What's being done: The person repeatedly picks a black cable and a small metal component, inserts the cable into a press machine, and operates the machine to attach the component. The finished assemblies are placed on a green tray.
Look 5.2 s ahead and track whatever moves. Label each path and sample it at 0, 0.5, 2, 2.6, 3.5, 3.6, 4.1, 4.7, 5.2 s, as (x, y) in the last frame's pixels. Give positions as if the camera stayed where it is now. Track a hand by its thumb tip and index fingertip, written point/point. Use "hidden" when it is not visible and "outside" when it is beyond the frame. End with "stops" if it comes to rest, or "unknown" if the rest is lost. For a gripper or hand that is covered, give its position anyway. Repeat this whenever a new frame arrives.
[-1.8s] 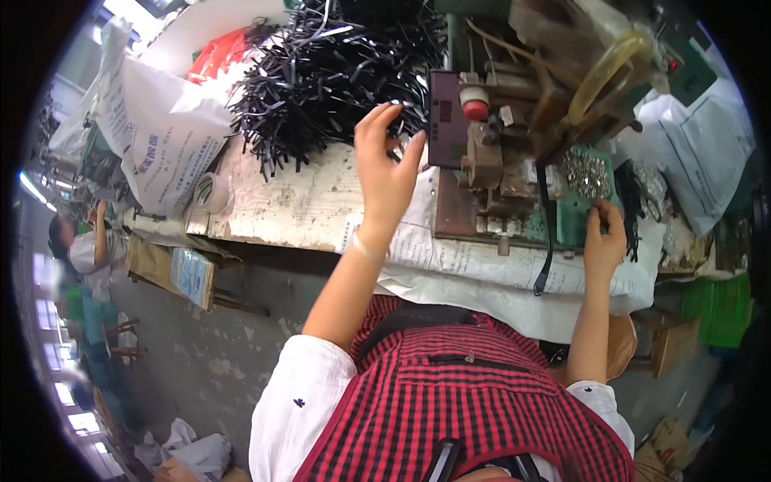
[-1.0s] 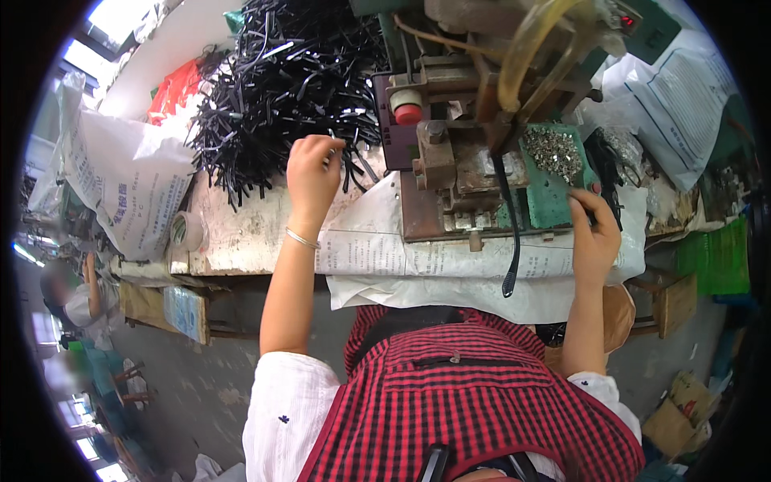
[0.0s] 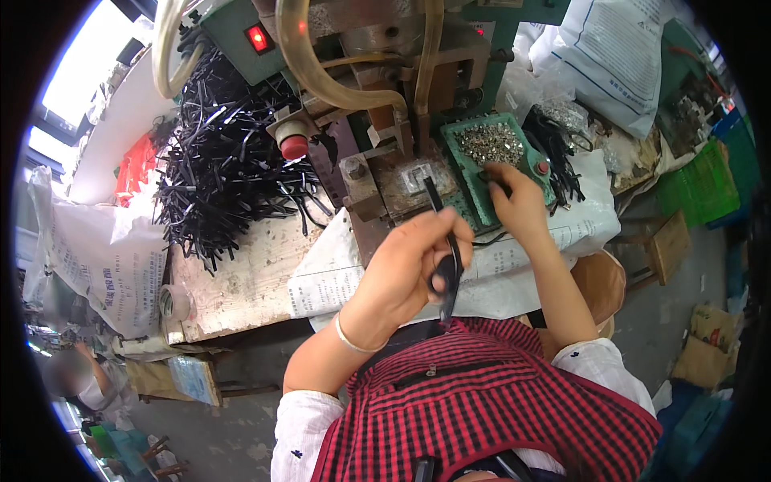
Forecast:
black plastic eyeglass arm: (452, 247) (444, 229) (451, 237) (451, 237) hidden hidden hidden hidden hidden
black plastic eyeglass arm: hidden hidden (289, 236) (365, 245) (285, 269) (258, 185) (439, 238) (447, 234) (446, 234)
left hand: (444, 213)/(463, 235) (433, 192)/(449, 213) (268, 215)/(275, 205) (391, 247)/(396, 240) (292, 254)/(272, 245) (290, 164)/(281, 156) (449, 248)/(446, 236) (446, 246)/(450, 231) (349, 198)/(341, 195)
right hand: (492, 186)/(487, 165) (510, 182)/(511, 172) (511, 173)/(512, 163) (461, 166)/(470, 119) (428, 162)/(450, 103) (419, 167)/(448, 104) (459, 166)/(462, 115) (496, 177)/(500, 171) (499, 167)/(498, 159)

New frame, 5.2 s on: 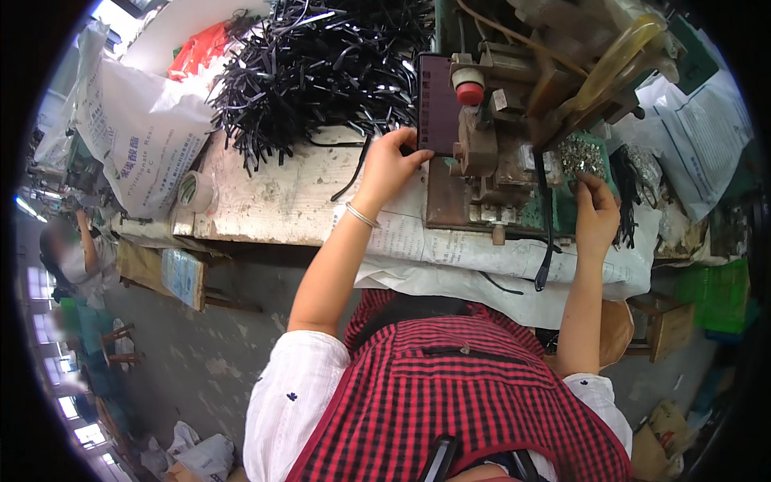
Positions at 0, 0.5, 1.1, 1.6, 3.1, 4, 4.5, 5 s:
black plastic eyeglass arm: (357, 171) (355, 161) (381, 144) (548, 227) (549, 220) (549, 220) hidden hidden
black plastic eyeglass arm: hidden hidden hidden hidden (333, 132) (350, 122) (517, 225) (528, 224)
left hand: (428, 151)/(420, 145) (350, 166)/(344, 165) (361, 128)/(375, 138) (547, 230)/(557, 218) (336, 144)/(335, 141) (416, 95)/(416, 81) (541, 213)/(552, 207) (532, 222)/(548, 212)
right hand: (579, 185)/(580, 177) (592, 197)/(593, 188) (540, 154)/(560, 133) (573, 184)/(569, 165) (579, 174)/(581, 164) (537, 149)/(567, 117) (582, 198)/(579, 180) (572, 195)/(580, 193)

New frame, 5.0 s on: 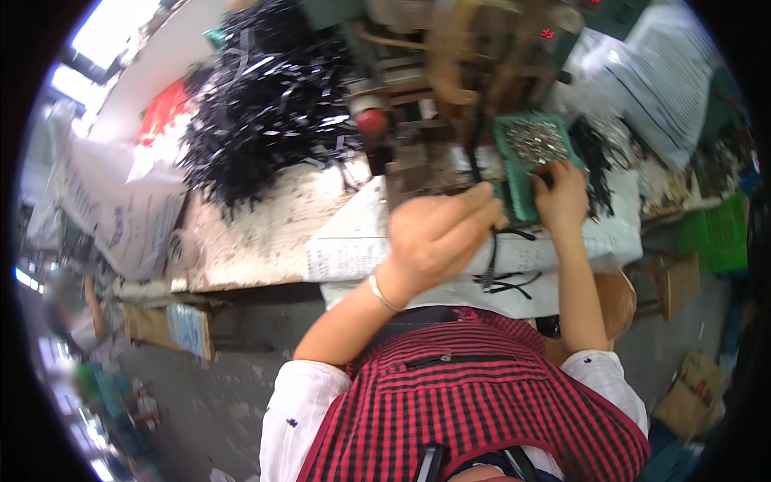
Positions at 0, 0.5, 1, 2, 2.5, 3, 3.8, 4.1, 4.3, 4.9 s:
black plastic eyeglass arm: hidden hidden hidden (353, 200) (315, 124) (326, 111) (370, 205) (488, 220) stops
left hand: (485, 219)/(495, 207) (363, 131)/(340, 114) (323, 160)/(324, 154) (357, 196)/(363, 192) (334, 108)/(332, 106) (343, 103)/(341, 99) (414, 174)/(410, 171) (494, 217)/(497, 210) (492, 214)/(497, 208) (327, 165)/(332, 155)
right hand: (537, 179)/(544, 175) (546, 174)/(551, 165) (541, 175)/(541, 162) (545, 172)/(542, 165) (473, 146)/(475, 123) (470, 154)/(484, 100) (475, 181)/(485, 105) (571, 161)/(577, 143) (542, 182)/(543, 172) (544, 168)/(545, 159)

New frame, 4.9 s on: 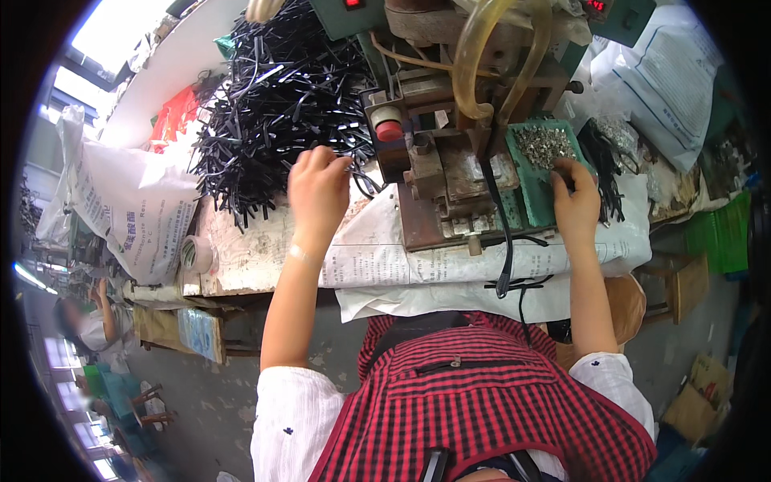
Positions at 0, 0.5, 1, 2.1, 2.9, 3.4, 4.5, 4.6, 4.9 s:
black plastic eyeglass arm: hidden (304, 160) (329, 155) (500, 228) (505, 227) (505, 227) hidden hidden hidden
left hand: (344, 171)/(349, 161) (302, 160)/(300, 160) (339, 156)/(340, 163) (505, 217)/(509, 214) (314, 129)/(299, 115) (329, 178)/(333, 173) (514, 229)/(505, 220) stops
right hand: (556, 174)/(557, 166) (561, 172)/(558, 163) (521, 150)/(517, 140) (559, 194)/(567, 188) (568, 197)/(570, 190) (563, 175)/(565, 170) (561, 159)/(573, 124) (575, 160)/(588, 131) (560, 196)/(562, 184)

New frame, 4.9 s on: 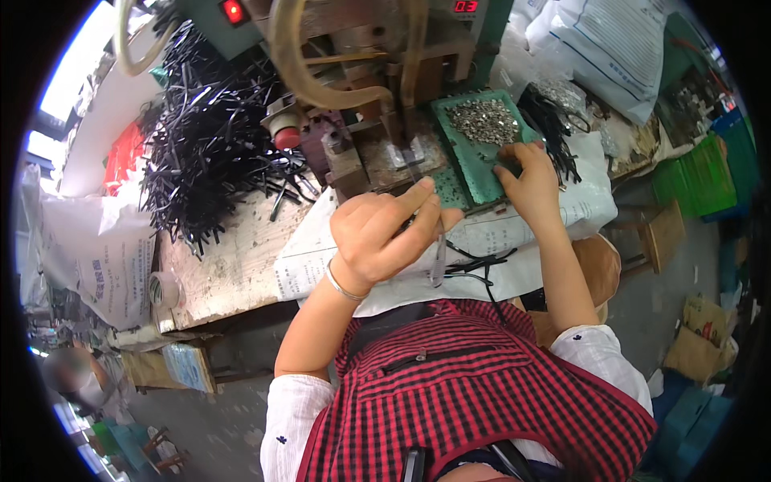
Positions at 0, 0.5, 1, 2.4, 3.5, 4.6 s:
translucent gray eyeglass arm: (434, 217) (462, 209) stops
black plastic eyeglass arm: hidden hidden (286, 169) (442, 211) (436, 237) (436, 237)
left hand: (447, 212)/(434, 205) (397, 274)/(377, 249) (287, 172)/(276, 184) (439, 199)/(441, 195) (272, 200)/(272, 198) (333, 155)/(322, 146)
right hand: (505, 167)/(506, 155) (511, 151)/(508, 141) (509, 151)/(507, 141) (507, 157)/(509, 144) (484, 144)/(482, 135) (418, 160)/(430, 102)

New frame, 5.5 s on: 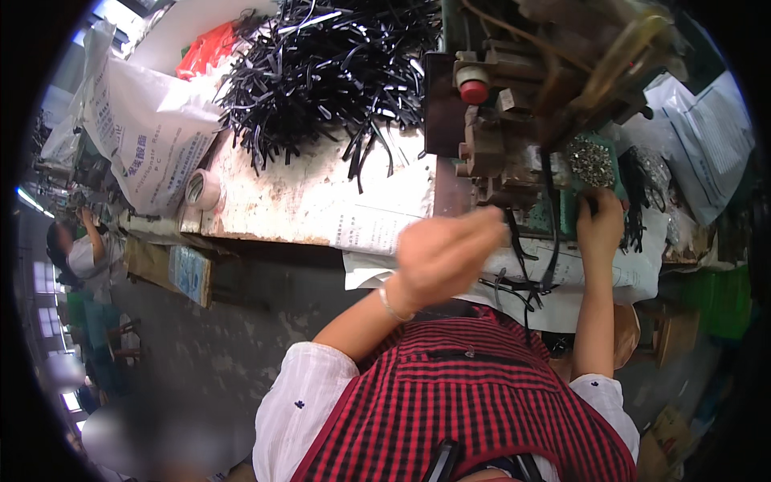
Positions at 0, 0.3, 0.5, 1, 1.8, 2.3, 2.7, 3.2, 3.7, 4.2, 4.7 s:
black plastic eyeglass arm: hidden hidden (383, 114) (365, 118) (557, 228) (559, 227) (556, 221) (556, 221) (556, 221) (556, 221) hidden
black plastic eyeglass arm: hidden hidden hidden hidden hidden hidden hidden (350, 148) (375, 146) (419, 173) (543, 224)
left hand: (479, 226)/(493, 215) (382, 144)/(393, 137) (376, 130)/(386, 124) (366, 110)/(366, 104) (543, 231)/(547, 222) (546, 230)/(558, 220) (373, 146)/(362, 136) (352, 151)/(346, 150) (384, 144)/(374, 144) (459, 150)/(457, 144) (546, 218)/(552, 213)
right hand: (587, 198)/(590, 196) (594, 193)/(596, 190) (598, 196)/(599, 187) (602, 203)/(604, 190) (557, 182)/(575, 128) (580, 197)/(584, 193) (599, 194)/(601, 187) (609, 218)/(611, 209) (571, 163)/(576, 148) (547, 150)/(570, 120) (598, 187)/(606, 174)

